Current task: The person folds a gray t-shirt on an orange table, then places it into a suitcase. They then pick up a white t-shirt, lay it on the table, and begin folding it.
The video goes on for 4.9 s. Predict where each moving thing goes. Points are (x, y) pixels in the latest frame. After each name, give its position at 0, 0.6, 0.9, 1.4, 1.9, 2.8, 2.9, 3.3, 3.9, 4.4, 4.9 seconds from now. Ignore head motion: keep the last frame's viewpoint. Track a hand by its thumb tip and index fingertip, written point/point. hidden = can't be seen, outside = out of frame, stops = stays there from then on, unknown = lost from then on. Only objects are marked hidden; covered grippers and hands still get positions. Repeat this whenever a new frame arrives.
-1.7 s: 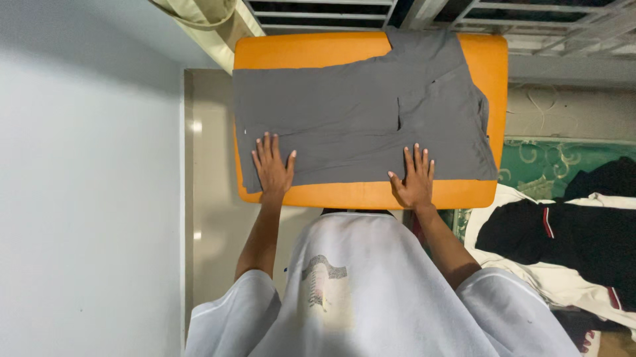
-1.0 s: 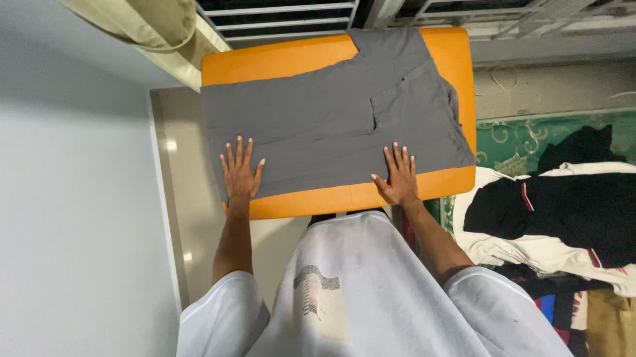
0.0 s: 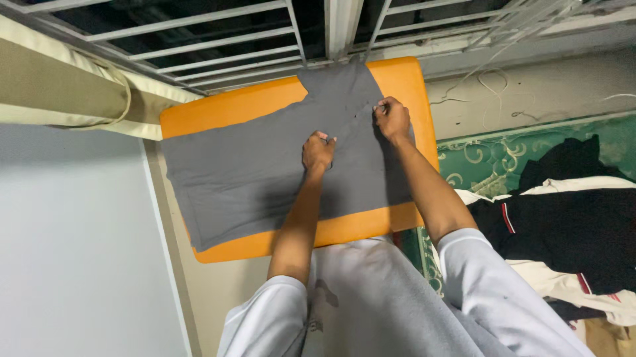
left hand: (336, 139)/(325, 137) (335, 154)/(329, 151) (342, 177)/(338, 181) (351, 190)/(340, 189) (344, 173)/(336, 177) (343, 171)/(327, 164) (359, 179)/(346, 162) (321, 195)/(303, 179) (284, 194)/(270, 179) (249, 160)/(240, 140) (200, 145)/(196, 128)
right hand: (376, 109)/(381, 104) (398, 124)/(399, 124) (408, 152)/(406, 161) (403, 180)/(410, 176) (406, 162)/(413, 163) (394, 155)/(402, 145) (378, 173)/(382, 158) (379, 192)/(387, 165) (372, 185)/(386, 160) (344, 123)/(349, 99) (364, 91)/(386, 67)

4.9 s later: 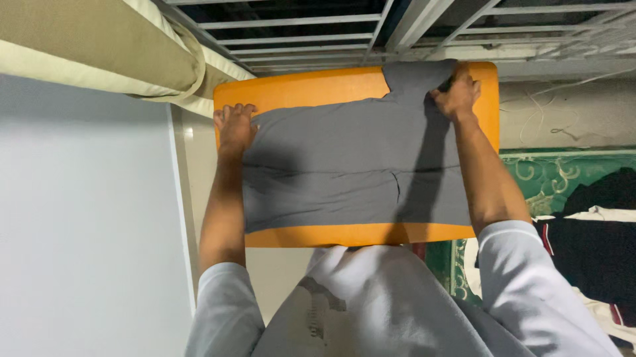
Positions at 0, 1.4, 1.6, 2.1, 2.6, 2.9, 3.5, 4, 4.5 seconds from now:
gray t-shirt: (360, 159) (351, 182) (358, 201) (362, 200) (363, 192) (364, 186) (367, 188) (371, 197) (379, 198)
left hand: (255, 130)/(254, 111) (225, 167)/(231, 161) (230, 193)/(233, 187) (239, 202)/(238, 198) (258, 195)/(245, 188) (357, 197)/(355, 187) (379, 205)/(378, 190) (424, 226)/(434, 208) (431, 239)/(434, 233)
right hand: (432, 93)/(460, 70) (473, 121)/(483, 122) (482, 164)/(491, 171) (456, 217)/(460, 213) (471, 210)/(475, 208) (461, 164)/(468, 168) (480, 149)/(481, 161) (466, 197)/(473, 199) (463, 197)/(466, 198)

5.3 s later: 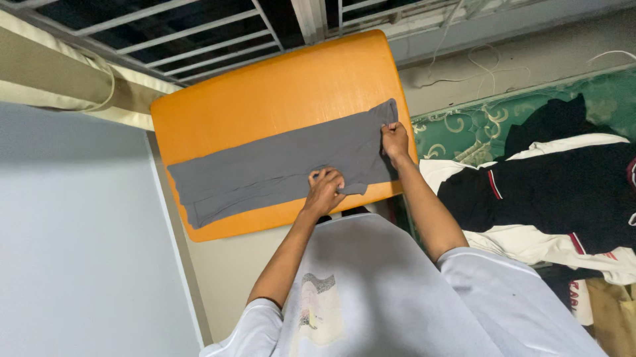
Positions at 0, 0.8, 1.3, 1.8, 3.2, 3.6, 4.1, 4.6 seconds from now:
left hand: (343, 194)/(339, 188) (337, 187)/(333, 179) (339, 178)/(329, 171) (324, 150)/(321, 148) (319, 164)/(313, 162) (320, 162)/(307, 151) (342, 170)/(331, 144) (305, 180)/(288, 162)
right hand: (383, 126)/(386, 130) (367, 190)/(366, 182) (384, 155)/(387, 152) (379, 125)/(384, 124) (384, 161)/(391, 164) (383, 147)/(391, 139) (354, 157)/(357, 129) (360, 166)/(367, 140)

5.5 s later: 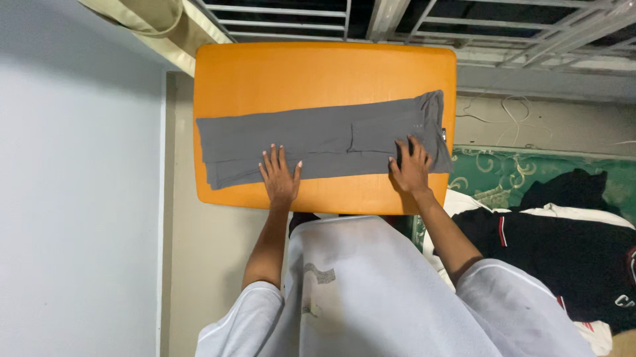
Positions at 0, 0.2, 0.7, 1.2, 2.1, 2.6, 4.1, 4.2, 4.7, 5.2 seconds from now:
gray t-shirt: (326, 143) (326, 143) (326, 143) (326, 143) (324, 137) (316, 141) (289, 145) (294, 145) (299, 145) (288, 144)
left hand: (301, 164)/(280, 146) (278, 166)/(258, 149) (228, 171)/(220, 153) (217, 169)/(212, 150) (204, 134)/(203, 115) (206, 126)/(206, 109) (196, 126)/(202, 121) (207, 126)/(212, 119) (219, 125)/(224, 117) (198, 140)/(210, 139)
right hand: (390, 161)/(399, 141) (387, 161)/(397, 142) (309, 173)/(323, 151) (243, 185)/(246, 158) (208, 173)/(214, 150) (215, 178)/(240, 176) (203, 177)/(210, 177) (208, 178)/(215, 178) (214, 175)/(222, 180) (195, 160)/(206, 157)

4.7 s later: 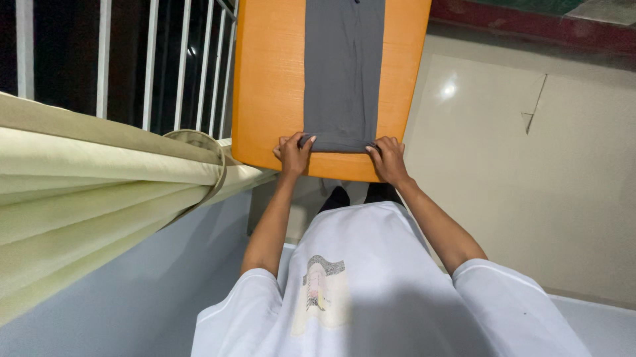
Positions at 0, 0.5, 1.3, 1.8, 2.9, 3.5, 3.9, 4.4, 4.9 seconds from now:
left hand: (314, 140)/(306, 135) (330, 154)/(331, 139) (318, 150)/(325, 140) (327, 151)/(328, 138) (335, 148)/(337, 136) (338, 148)/(338, 136) (340, 140)/(339, 124) (341, 136)/(338, 129) (348, 145)/(343, 130)
right hand: (367, 149)/(373, 143) (351, 158)/(349, 145) (371, 147)/(369, 144) (359, 152)/(356, 145) (350, 148)/(354, 131) (364, 139)/(360, 131) (354, 136)/(350, 125) (352, 142)/(350, 128) (349, 148)/(356, 125)

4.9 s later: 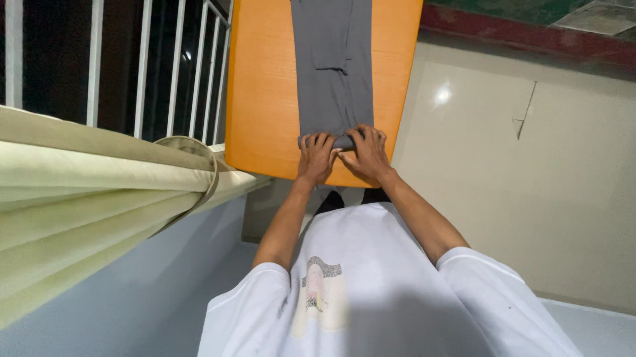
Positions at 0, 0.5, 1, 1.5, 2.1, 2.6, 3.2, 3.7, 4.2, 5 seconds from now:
gray t-shirt: (334, 71) (333, 75) (332, 74) (330, 75) (329, 70) (330, 80) (331, 91) (331, 89) (332, 84) (329, 74)
left hand: (340, 151)/(335, 137) (339, 150)/(334, 136) (341, 151)/(338, 133) (335, 151)/(336, 138) (335, 144)/(334, 129) (343, 151)/(337, 135) (344, 156)/(337, 139) (344, 143)/(333, 127) (342, 135)/(332, 123) (339, 121)/(331, 106)
right hand: (341, 155)/(349, 132) (346, 145)/(348, 133) (344, 145)/(346, 135) (320, 129)/(313, 119) (337, 136)/(332, 111) (355, 142)/(349, 131) (355, 143)/(348, 133) (358, 140)/(349, 127) (355, 136)/(347, 114) (351, 123)/(341, 98)

